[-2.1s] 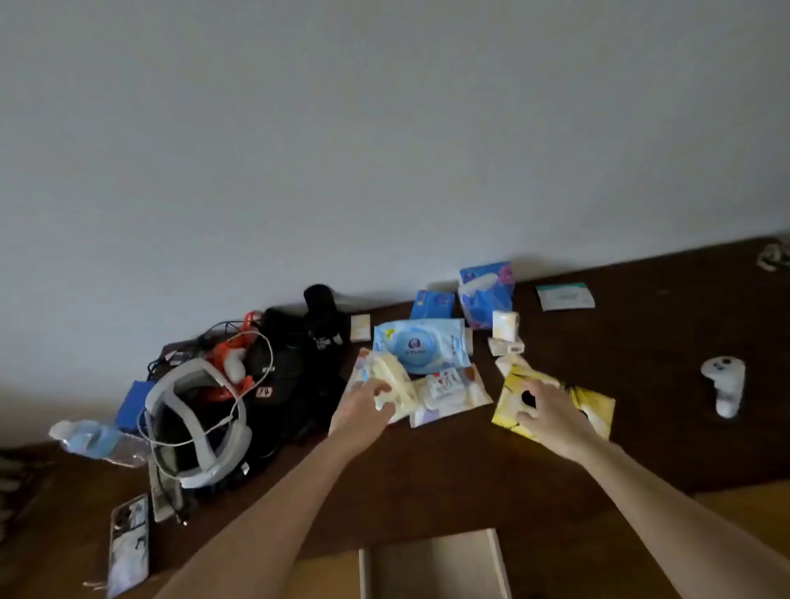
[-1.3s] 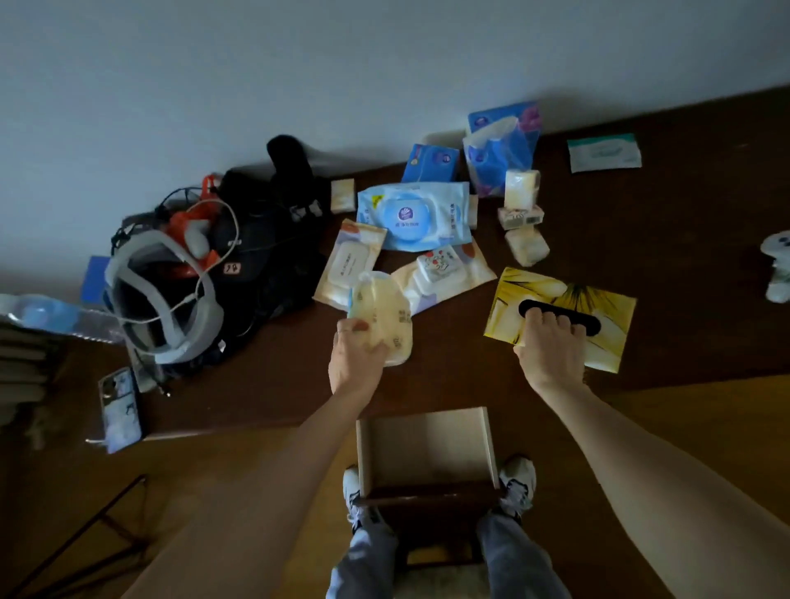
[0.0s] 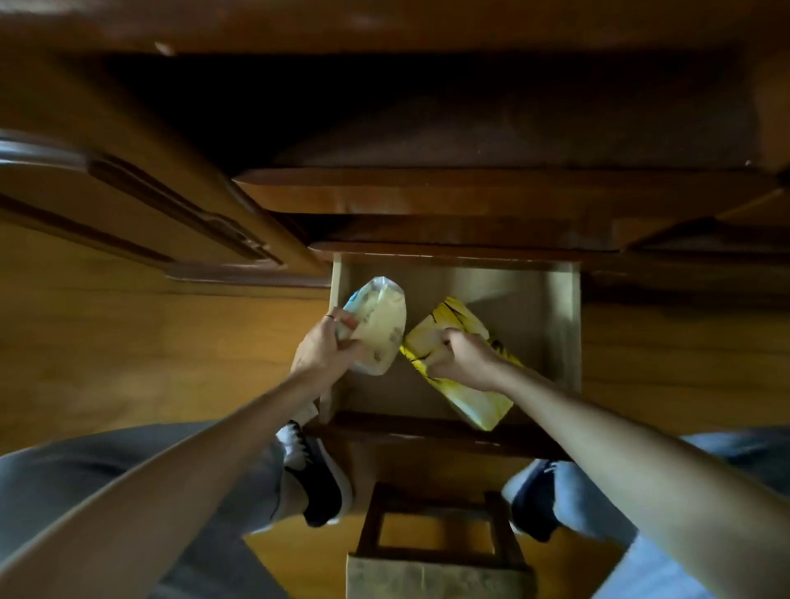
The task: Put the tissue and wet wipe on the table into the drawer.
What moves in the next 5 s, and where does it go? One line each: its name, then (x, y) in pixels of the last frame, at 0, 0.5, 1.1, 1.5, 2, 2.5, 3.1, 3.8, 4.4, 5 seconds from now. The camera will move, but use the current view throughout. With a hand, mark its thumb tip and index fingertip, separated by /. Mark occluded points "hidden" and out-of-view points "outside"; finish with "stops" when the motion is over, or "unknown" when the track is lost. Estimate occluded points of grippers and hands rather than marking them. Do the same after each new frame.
yellow floral tissue pack with black slot: (459, 363) (446, 413) (418, 403) (363, 407) (372, 445) stops
pale yellow soft tissue pack in clear plastic: (375, 324) (379, 348) (330, 348) (316, 343) (388, 355) (417, 386) (388, 286) stops
left hand: (361, 347)/(355, 328) (365, 363)/(358, 347) (324, 369)/(312, 354) (315, 367)/(298, 354) (374, 369)/(371, 354) (409, 375)/(403, 351) (337, 357)/(326, 308) (346, 350)/(329, 301) unknown
right hand: (428, 368)/(437, 340) (457, 382)/(455, 349) (435, 372)/(456, 336) (370, 390)/(411, 350) (405, 339)/(410, 336) (441, 372)/(443, 357) (416, 290)/(429, 281) (422, 332)/(428, 313) unknown

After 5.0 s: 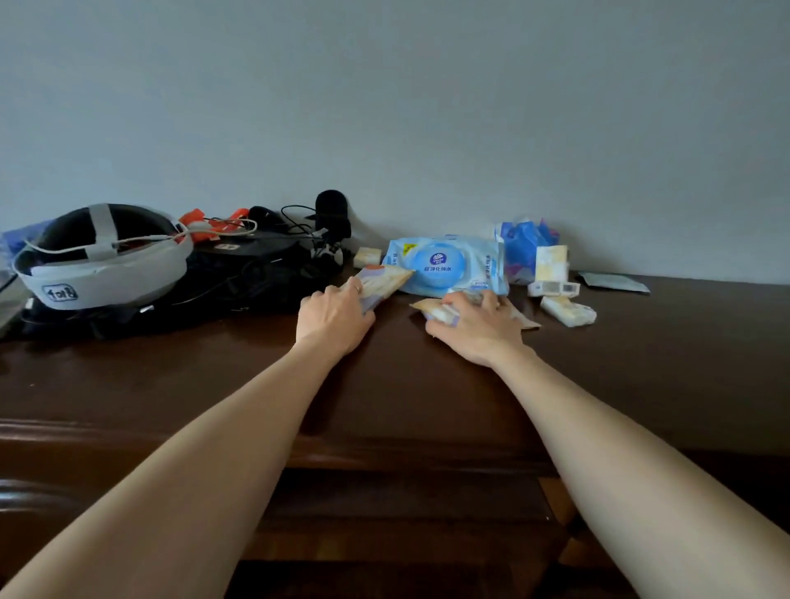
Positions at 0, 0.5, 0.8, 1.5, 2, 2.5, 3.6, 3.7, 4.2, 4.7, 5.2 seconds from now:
cream and orange wet wipe pack: (377, 285) (393, 359) (374, 488) outside outside outside hidden hidden hidden hidden hidden
cream and orange wet wipe pack: (474, 315) (467, 419) (482, 496) outside outside outside outside outside stops
small white packet with red and blue print: (477, 359) (463, 395) (498, 470) outside outside outside outside outside outside outside outside
left hand: (372, 304)/(353, 289) (379, 392)/(366, 346) (351, 542)/(346, 467) outside outside outside outside outside outside outside outside
right hand: (424, 323)/(443, 308) (407, 492)/(433, 395) (521, 538)/(483, 468) outside outside outside outside outside outside outside outside

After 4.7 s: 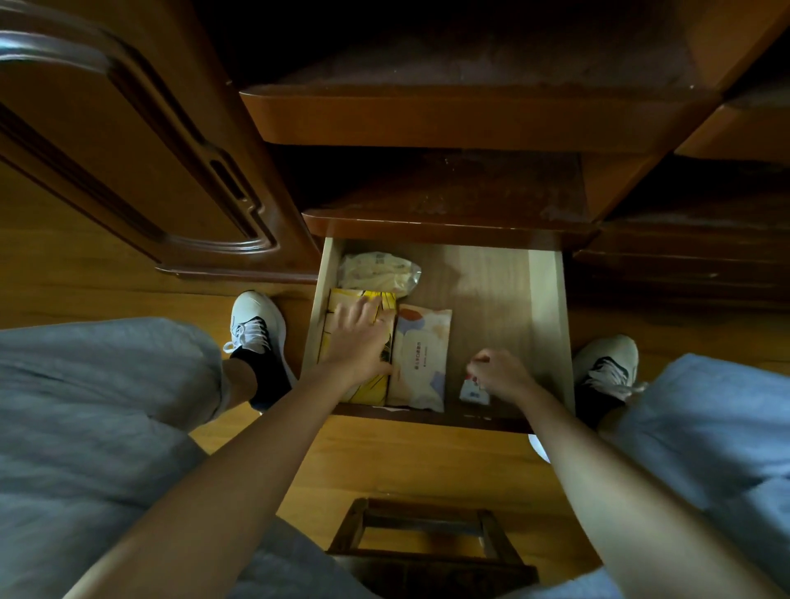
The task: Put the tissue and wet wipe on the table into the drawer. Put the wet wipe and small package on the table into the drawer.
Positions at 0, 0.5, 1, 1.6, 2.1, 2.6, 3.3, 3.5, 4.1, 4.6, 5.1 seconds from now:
small white packet with red and blue print: (475, 388) (498, 394) (509, 396) stops
large light blue wet wipe pack: outside outside outside outside outside outside outside outside outside outside (400, 280)
small cream pocket tissue packet: hidden hidden hidden hidden outside outside outside outside outside outside (577, 257)
small crumpled white and yellow tissue packet: outside outside outside outside outside outside outside outside hidden hidden (589, 282)
left hand: (390, 365)/(393, 309) (412, 366)/(435, 347) (437, 281)/(445, 265) outside outside outside outside outside outside outside (391, 248)/(324, 171)
right hand: (466, 365)/(471, 363) (507, 384)/(504, 367) (506, 315)/(497, 305) outside outside outside outside outside outside outside (586, 207)/(565, 213)

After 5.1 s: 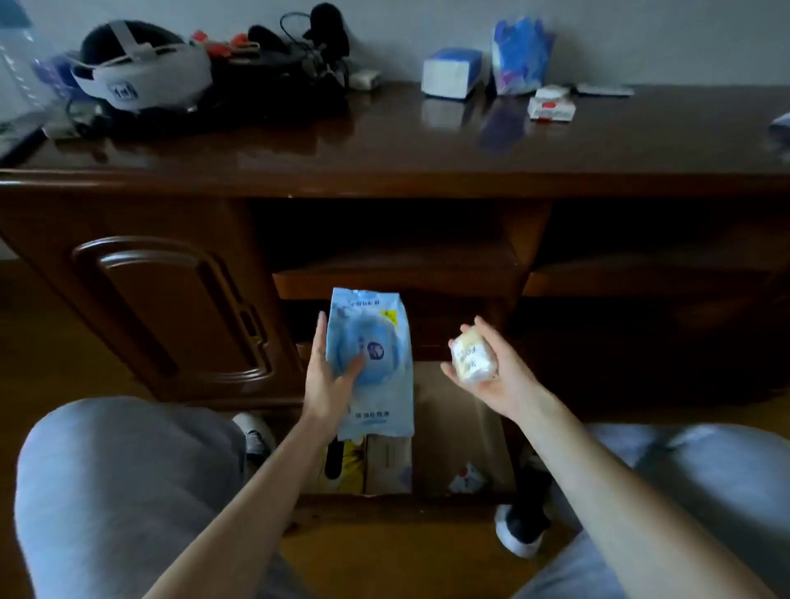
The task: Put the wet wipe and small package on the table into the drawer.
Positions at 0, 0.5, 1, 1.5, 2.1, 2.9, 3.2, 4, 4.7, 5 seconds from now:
cream and orange wet wipe pack: (389, 464) (389, 464) (387, 438) (433, 383) (402, 415) (384, 430) stops
large light blue wet wipe pack: (370, 362) (351, 420) (339, 416) (368, 402) (391, 400) (397, 404) stops
small cream pocket tissue packet: (472, 354) (420, 438) (418, 448) (479, 399) (442, 422) (410, 438) (444, 429) (422, 442) (429, 420) (427, 426)
small crumpled white and yellow tissue packet: (480, 368) (428, 470) (423, 478) (483, 430) (450, 458) (416, 472) (449, 476) (436, 476) hidden hidden
left hand: (364, 355)/(325, 315) (341, 424)/(340, 404) (328, 423)/(319, 403) (355, 401)/(360, 393) (415, 419)/(404, 404) (366, 440)/(364, 422) (363, 439)/(360, 420) (369, 450)/(369, 428) (421, 406)/(434, 419) (421, 430)/(422, 425)
right hand: (466, 326)/(461, 331) (397, 454)/(410, 446) (390, 458)/(409, 467) (448, 407)/(449, 407) (414, 435)/(419, 434) (390, 454)/(412, 445) (428, 444)/(442, 442) (407, 460)/(419, 457) (420, 441)/(435, 399) (417, 445)/(432, 402)

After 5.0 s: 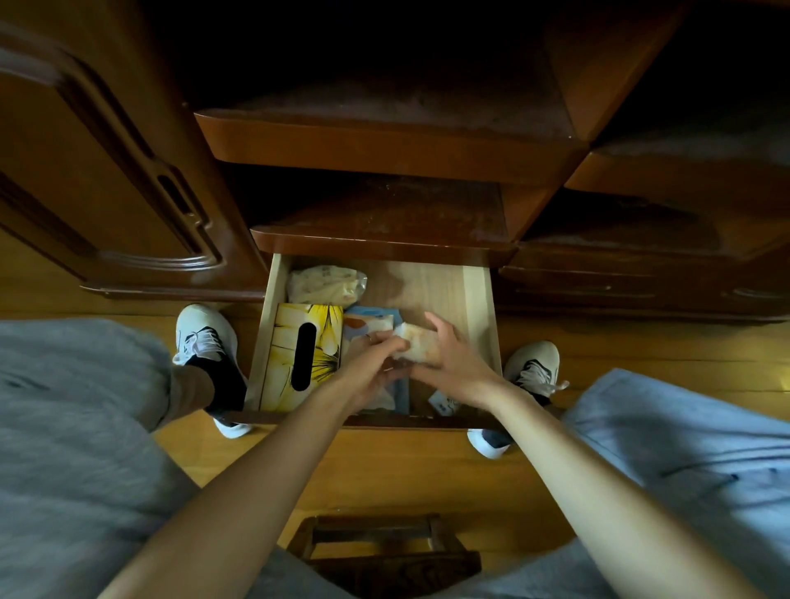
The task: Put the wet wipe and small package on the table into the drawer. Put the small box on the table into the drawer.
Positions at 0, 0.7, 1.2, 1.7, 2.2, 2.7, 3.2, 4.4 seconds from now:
small cream pocket tissue packet: (417, 343) (441, 381) (432, 380) (447, 389) (463, 399) (456, 405) (469, 402) (469, 402)
left hand: (408, 346)/(410, 340) (376, 353)/(373, 344) (372, 355)/(372, 347) (366, 355)/(366, 347) (368, 356)/(370, 348) (363, 359)/(364, 348) (332, 380)/(346, 338) outside
right hand: (402, 365)/(424, 313) (454, 378)/(458, 373) (438, 377)/(421, 348) (439, 396)/(437, 378) (436, 373)/(452, 373) (460, 378)/(468, 387) (445, 366)/(454, 369) outside

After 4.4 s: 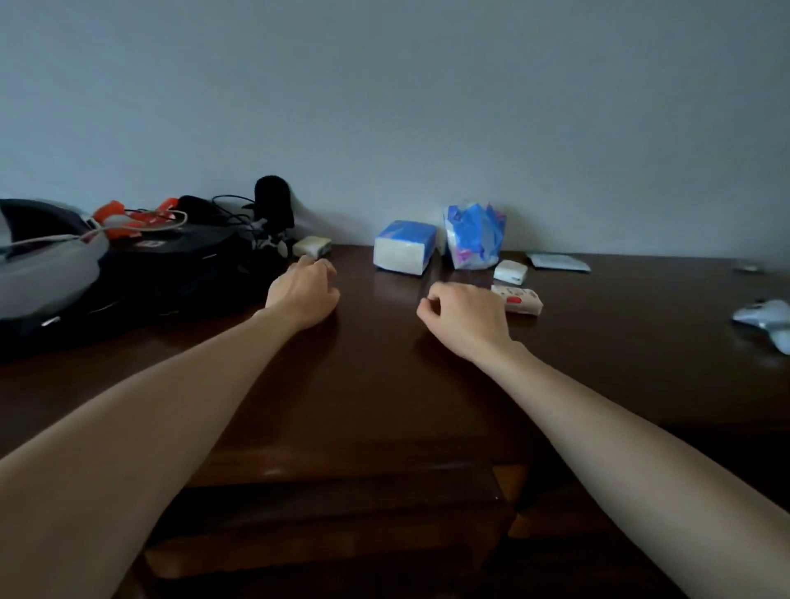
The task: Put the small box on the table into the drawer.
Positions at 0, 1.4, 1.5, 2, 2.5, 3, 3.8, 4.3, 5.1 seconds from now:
small white and yellow tissue packet: (510, 272) (473, 393) (464, 419) outside outside outside outside outside outside
small white box-shaped packet with red label: (517, 300) hidden hidden outside outside outside outside outside outside
small pale yellow box-shaped packet: (312, 247) (374, 433) (363, 503) outside outside outside outside outside outside
left hand: (332, 291)/(332, 275) (378, 468)/(360, 377) (368, 546)/(351, 433) outside outside outside outside outside outside
right hand: (420, 299)/(431, 310) (476, 401)/(475, 367) (480, 422)/(473, 388) outside outside outside outside outside outside

